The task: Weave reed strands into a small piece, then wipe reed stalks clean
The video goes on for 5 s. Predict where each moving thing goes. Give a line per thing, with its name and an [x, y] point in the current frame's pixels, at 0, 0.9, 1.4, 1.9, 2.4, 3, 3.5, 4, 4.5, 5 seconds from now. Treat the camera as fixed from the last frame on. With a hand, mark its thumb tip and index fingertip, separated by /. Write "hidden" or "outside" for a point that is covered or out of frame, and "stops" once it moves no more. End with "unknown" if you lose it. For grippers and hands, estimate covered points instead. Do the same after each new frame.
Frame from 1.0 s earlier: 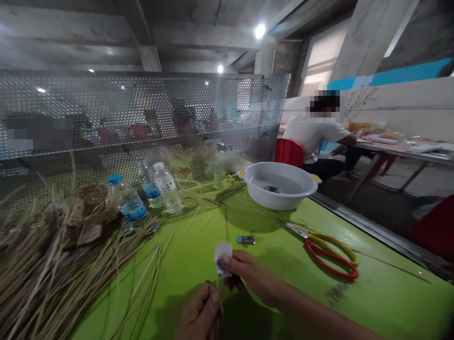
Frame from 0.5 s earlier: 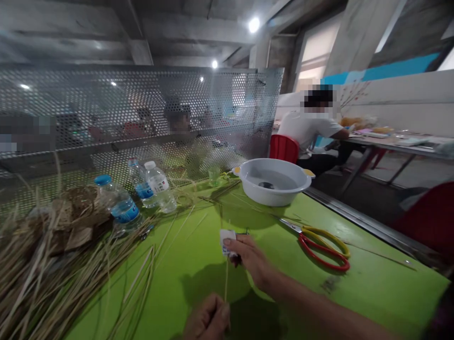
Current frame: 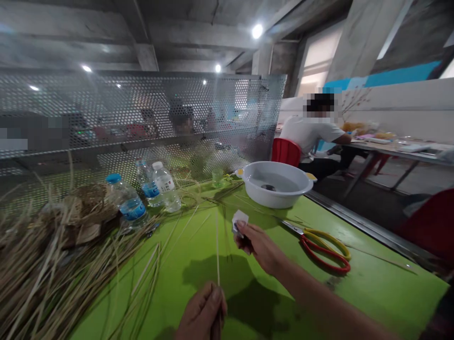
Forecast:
small folded white wiping sheet: [239, 222] [231, 243] [239, 224] [224, 252] [206, 294] [209, 307] [209, 311] [219, 313] [215, 284] [213, 306]
thin pale reed stalk: [231, 274] [231, 277] [213, 268] [231, 275] [219, 317] [212, 309] [202, 298] [157, 284] [201, 302] [202, 292]
right hand: [238, 221]/[237, 237] [226, 247]/[228, 259] [236, 224]/[235, 240] [222, 250]/[228, 266] [205, 294]/[217, 319] [206, 306]/[223, 336] [205, 312]/outside [217, 319]/[236, 339] [212, 286]/[225, 307] [209, 310]/[226, 339]

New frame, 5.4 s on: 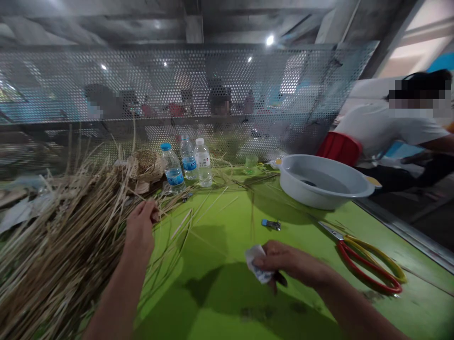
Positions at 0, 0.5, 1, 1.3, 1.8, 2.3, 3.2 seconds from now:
small folded white wiping sheet: [258, 263] [239, 252] [242, 258] [243, 251] [241, 247] [241, 254] [248, 230]
thin pale reed stalk: [192, 232] [239, 265] [232, 253] [233, 249] [232, 244] [225, 240] [240, 245]
left hand: [161, 197]/[158, 206] [228, 223]/[224, 240] [200, 206]/[201, 220] [210, 214]/[213, 222] [223, 221]/[223, 230] [208, 207]/[206, 214] [245, 245]/[244, 256]
right hand: [255, 261]/[267, 283] [237, 255]/[243, 274] [238, 260]/[248, 282] [239, 255]/[248, 275] [238, 250]/[248, 271] [240, 260]/[253, 278] [247, 231]/[249, 246]

